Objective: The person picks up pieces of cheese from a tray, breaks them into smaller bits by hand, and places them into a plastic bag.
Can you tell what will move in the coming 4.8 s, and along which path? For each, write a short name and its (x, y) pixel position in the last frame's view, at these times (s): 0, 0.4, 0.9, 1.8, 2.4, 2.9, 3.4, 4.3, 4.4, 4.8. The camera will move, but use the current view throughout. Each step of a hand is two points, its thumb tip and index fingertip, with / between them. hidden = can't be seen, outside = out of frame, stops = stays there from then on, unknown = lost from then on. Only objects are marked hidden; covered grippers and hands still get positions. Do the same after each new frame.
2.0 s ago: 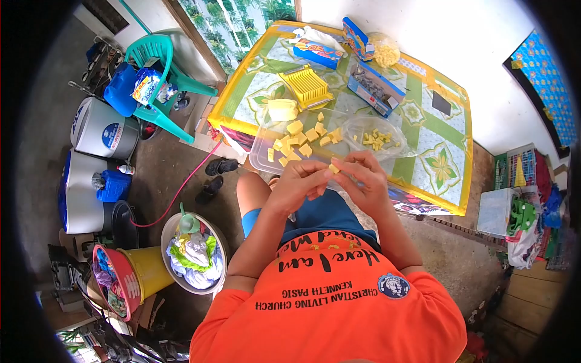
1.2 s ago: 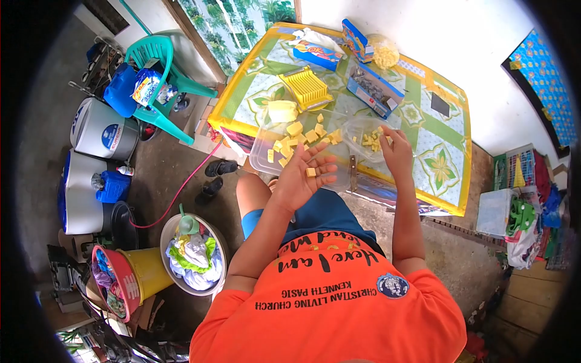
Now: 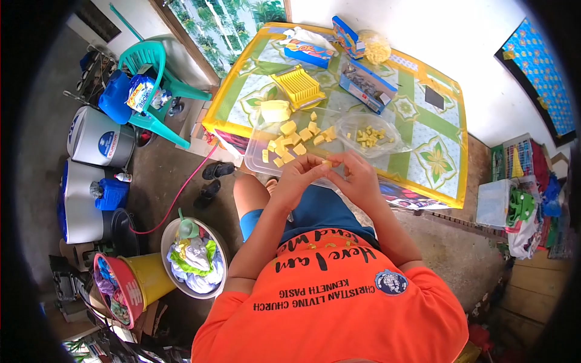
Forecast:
right hand: (330, 173)/(332, 160) (329, 177)/(333, 163) (333, 175)/(333, 160) (381, 137)/(383, 123) (343, 160)/(340, 145) (334, 164)/(330, 152) (349, 155)/(339, 145) (341, 160)/(335, 149) stops

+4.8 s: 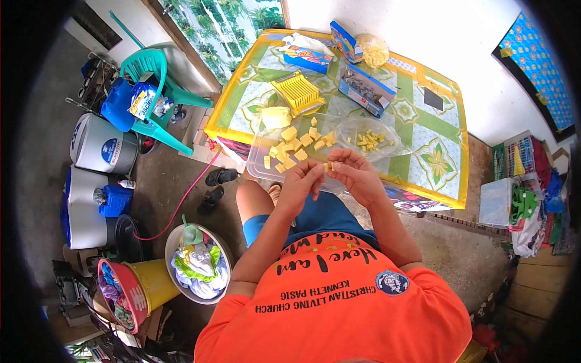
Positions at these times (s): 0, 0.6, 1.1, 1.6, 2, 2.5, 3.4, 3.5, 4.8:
small yellow cheese piece: (328, 167) (341, 159) (330, 165) (320, 172) (318, 167) (320, 166) (324, 165) stops
left hand: (320, 166)/(324, 169) (323, 167)/(328, 166) (323, 170)/(326, 166) (322, 172)/(325, 157) (319, 166)/(317, 151) (319, 166)/(321, 155) (322, 167)/(329, 170) stops
right hand: (339, 164)/(334, 153) (347, 156)/(345, 147) (377, 137)/(375, 131) (353, 152)/(353, 144) (328, 175)/(325, 158) (325, 176)/(322, 160) (331, 169)/(327, 159) stops

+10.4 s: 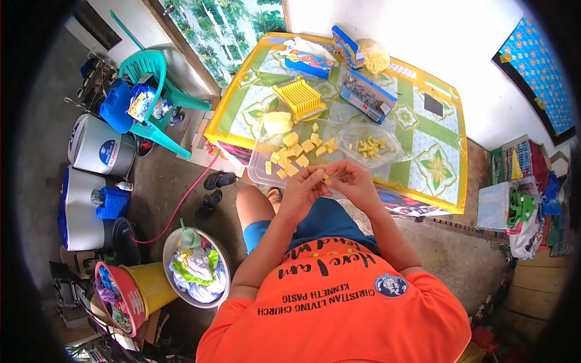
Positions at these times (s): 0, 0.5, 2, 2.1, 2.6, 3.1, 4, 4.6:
yellow cheese chunk: (302, 161) (302, 161) (302, 161) (302, 161) (303, 161) (305, 163) (312, 176) (314, 173)
left hand: (318, 171)/(326, 169) (311, 171)/(322, 168) (354, 123)/(358, 123) (335, 128)/(339, 125) (265, 169)/(271, 165) (280, 176)/(284, 172) (304, 179)/(305, 167) (304, 181)/(303, 165)
right hand: (330, 181)/(330, 171) (338, 169)/(337, 163) (382, 140)/(381, 135) (378, 143)/(378, 137) (310, 169)/(308, 157) (308, 168)/(309, 156) (318, 174)/(314, 162) (316, 174)/(310, 167)

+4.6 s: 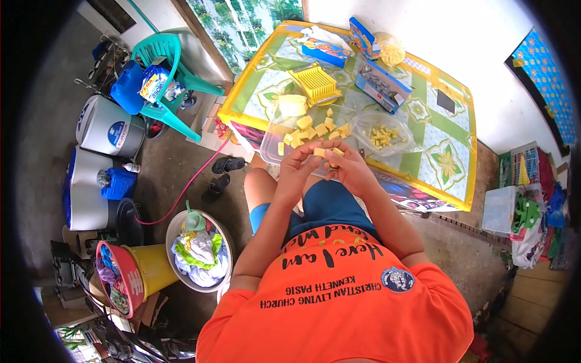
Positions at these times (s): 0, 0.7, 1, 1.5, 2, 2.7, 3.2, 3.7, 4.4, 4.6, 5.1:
yellow cheese chunk: (328, 152) (333, 157) (338, 155) (336, 157) (336, 157) (349, 158) (395, 142) (396, 137) (347, 150) (342, 154) (337, 151)
left hand: (318, 159)/(318, 143) (313, 155)/(322, 153) (304, 152)/(317, 150) (308, 149)/(318, 150) (316, 153)/(323, 154) (327, 155)/(333, 156) (370, 124)/(371, 131) (380, 121)/(381, 123) (341, 152)/(344, 147) (337, 154)/(342, 150) (327, 155)/(330, 144)
right hand: (330, 152)/(324, 146) (329, 159)/(326, 150) (334, 156)/(329, 147) (330, 160)/(327, 150) (331, 159)/(328, 152) (332, 161)/(334, 153) (389, 146)/(389, 130) (395, 141)/(394, 130) (349, 156)/(346, 143) (346, 158)/(343, 145) (343, 152)/(338, 140)

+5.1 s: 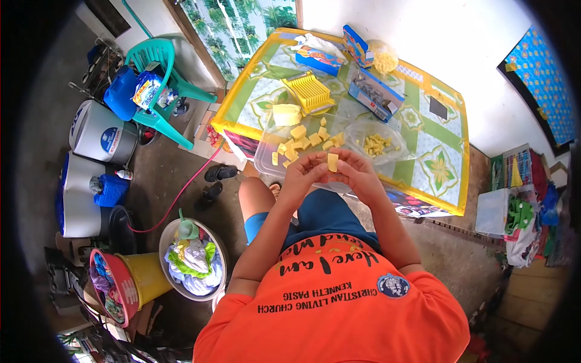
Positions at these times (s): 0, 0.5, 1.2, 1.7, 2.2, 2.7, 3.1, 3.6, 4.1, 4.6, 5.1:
yellow cheese chunk: (332, 162) (333, 166) (332, 168) (330, 164) (327, 166) (327, 169) (327, 176) (331, 161) (329, 165) (329, 165) (326, 161)
left hand: (323, 166)/(325, 155) (326, 166)/(330, 161) (324, 167)/(330, 163) (327, 173)/(332, 162) (326, 172)/(331, 163) (326, 172)/(330, 165) (324, 168)/(329, 168) (316, 158)/(325, 158) (322, 165)/(328, 166) (319, 164)/(326, 167) (302, 159)/(322, 156)
right hand: (339, 163)/(333, 151) (337, 169)/(333, 156) (337, 170)/(332, 158) (336, 173)/(330, 157) (333, 176)/(328, 158) (336, 170)/(329, 160) (334, 172)/(328, 164) (336, 168)/(337, 152) (333, 174)/(331, 160) (335, 174)/(332, 160) (352, 155)/(341, 144)

